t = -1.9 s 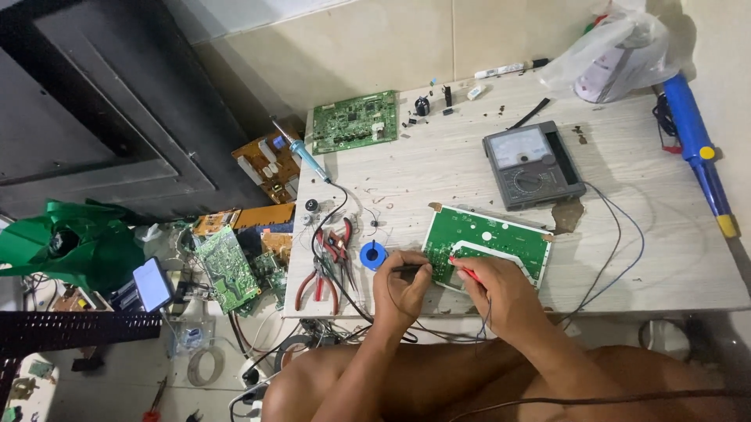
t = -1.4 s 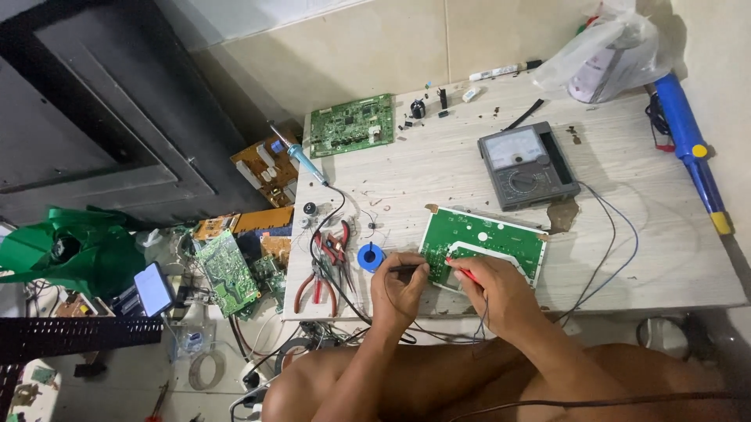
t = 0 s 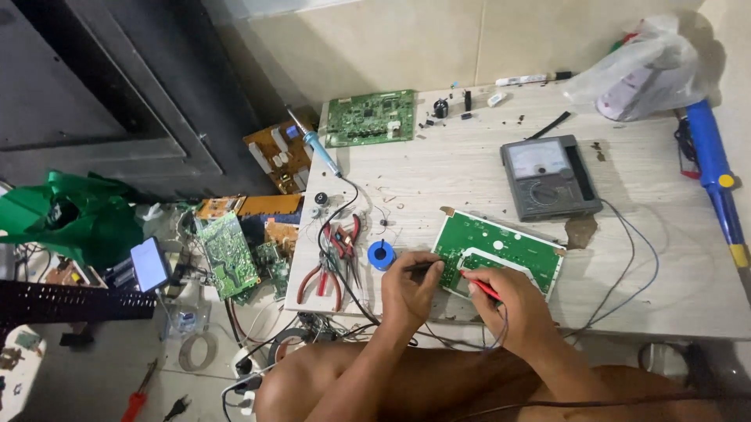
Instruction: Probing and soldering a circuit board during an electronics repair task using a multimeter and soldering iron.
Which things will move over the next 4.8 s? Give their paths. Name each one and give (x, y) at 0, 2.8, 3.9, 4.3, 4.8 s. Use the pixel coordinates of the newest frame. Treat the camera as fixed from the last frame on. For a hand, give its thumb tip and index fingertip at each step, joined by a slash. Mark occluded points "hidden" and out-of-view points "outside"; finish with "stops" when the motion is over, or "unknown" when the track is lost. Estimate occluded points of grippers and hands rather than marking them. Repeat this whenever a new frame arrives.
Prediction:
red multimeter probe: (483, 287) (559, 263) (517, 274) (484, 288) (480, 286)
black multimeter probe: (420, 266) (402, 251) (415, 255) stops
left hand: (440, 267)/(437, 262) (411, 256)/(411, 246) (434, 251)/(433, 244) (435, 250)/(435, 245) (437, 255)/(438, 251)
right hand: (473, 295)/(467, 276) (538, 267)/(538, 254) (498, 271)/(505, 255) (467, 288)/(466, 273) (464, 287)/(461, 273)

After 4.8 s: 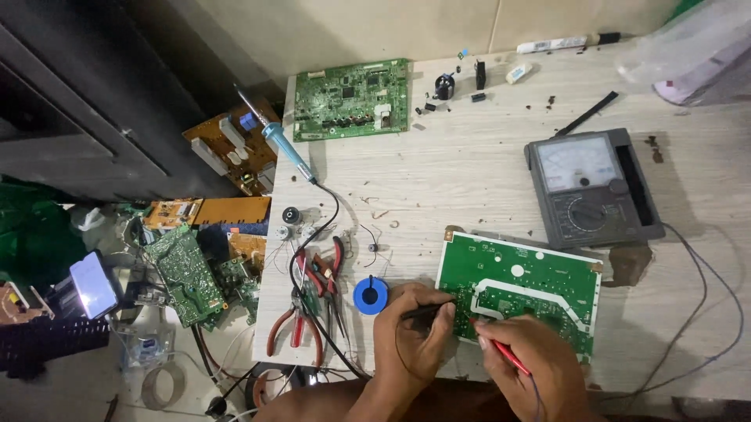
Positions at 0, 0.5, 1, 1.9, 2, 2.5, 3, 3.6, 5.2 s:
green circuit board with white border and stripe: (516, 294) (516, 294) (516, 294) (516, 294) (516, 294) (516, 294) (516, 294) (516, 294) (560, 306)
red multimeter probe: (506, 352) (503, 355) (509, 361) (509, 344) (509, 344) (510, 348) (509, 347) (540, 342) (728, 293)
black multimeter probe: (421, 311) (425, 317) (428, 319) (426, 319) (425, 320) (427, 324) (430, 322) (415, 311) (397, 337)
left hand: (449, 312)/(449, 304) (451, 319)/(451, 311) (454, 320)/(451, 313) (451, 330)/(453, 322) (452, 330)/(454, 323) (452, 334)/(456, 328) (452, 334)/(456, 327) (438, 311)/(436, 300) (424, 341)/(417, 310)
right hand: (484, 349)/(480, 331) (482, 354)/(476, 335) (484, 357)/(480, 341) (490, 346)/(487, 325) (489, 346)/(486, 324) (491, 350)/(485, 326) (492, 350)/(486, 327) (512, 334)/(515, 316) (678, 325)/(689, 294)

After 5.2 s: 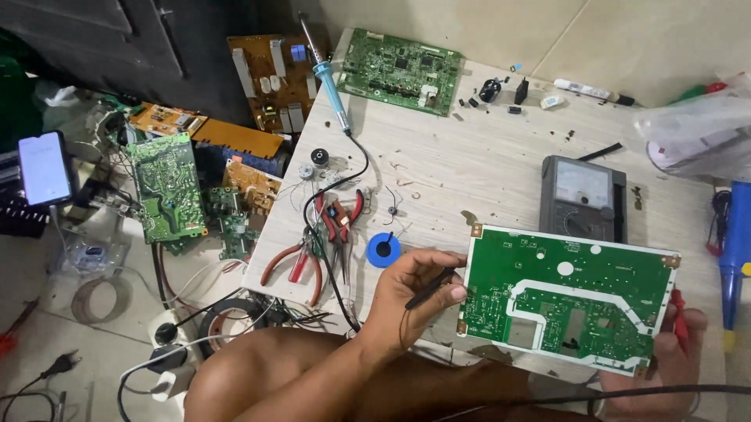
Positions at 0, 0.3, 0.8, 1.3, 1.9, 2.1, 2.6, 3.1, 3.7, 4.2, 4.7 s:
right hand: (634, 338)/(649, 316) (657, 341)/(685, 316) (645, 340)/(659, 320) (657, 337)/(677, 315) (666, 329)/(665, 304) (662, 328)/(667, 308) (681, 322)/(643, 297) (671, 343)/(670, 309) (665, 323)/(654, 305) (675, 337)/(662, 315) (614, 340)/(625, 328)

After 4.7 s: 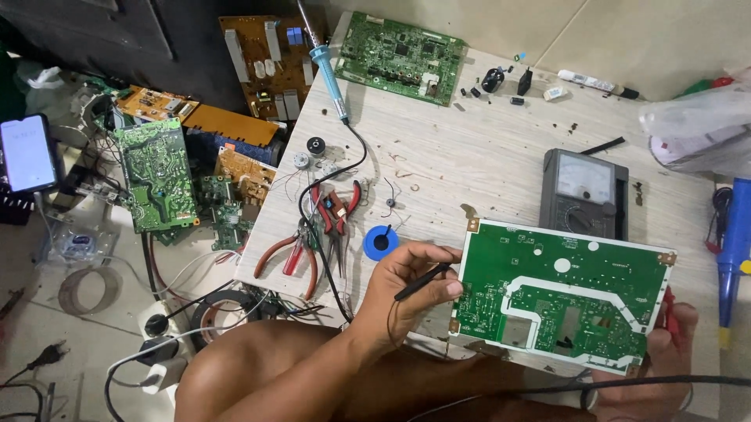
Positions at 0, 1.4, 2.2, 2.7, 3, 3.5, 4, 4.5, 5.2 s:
green circuit board with white border and stripe: (559, 294) (558, 309) (537, 287) (507, 283) stops
red multimeter probe: (670, 315) (665, 320) (646, 330) (592, 307) (567, 338) (506, 310) stops
black multimeter probe: (420, 281) (445, 363) (430, 303) (423, 278) (427, 276) (420, 270) stops
left hand: (453, 292)/(445, 262) (476, 336)/(476, 341) (452, 284)/(446, 273) (439, 276)/(447, 264) (455, 270)/(460, 252) (447, 275)/(446, 266) stops
right hand: (613, 336)/(624, 324) (667, 313)/(669, 308) (606, 320)/(642, 303) (570, 306)/(585, 291) (549, 304)/(544, 297) (488, 304)/(490, 291) (485, 303)/(486, 290) stops

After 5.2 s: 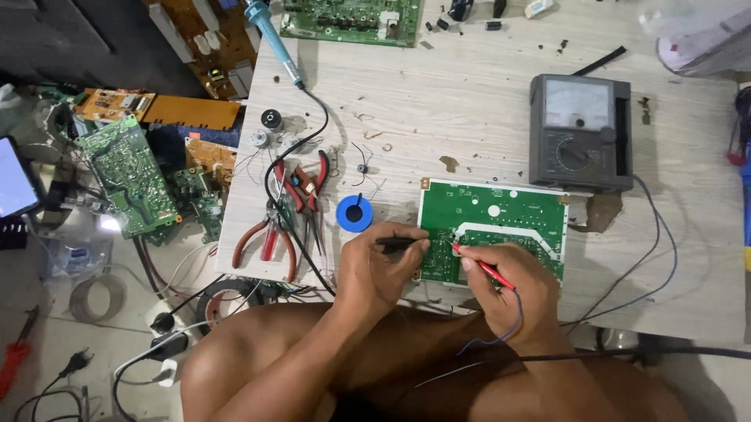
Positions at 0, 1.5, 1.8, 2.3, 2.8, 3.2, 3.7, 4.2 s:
black multimeter probe: (397, 241) (414, 244) (414, 243) (413, 243) (397, 237) stops
left hand: (420, 246)/(424, 236) (439, 250)/(436, 242) (439, 249)/(437, 243) (439, 249)/(438, 243) (426, 243)/(426, 237) stops

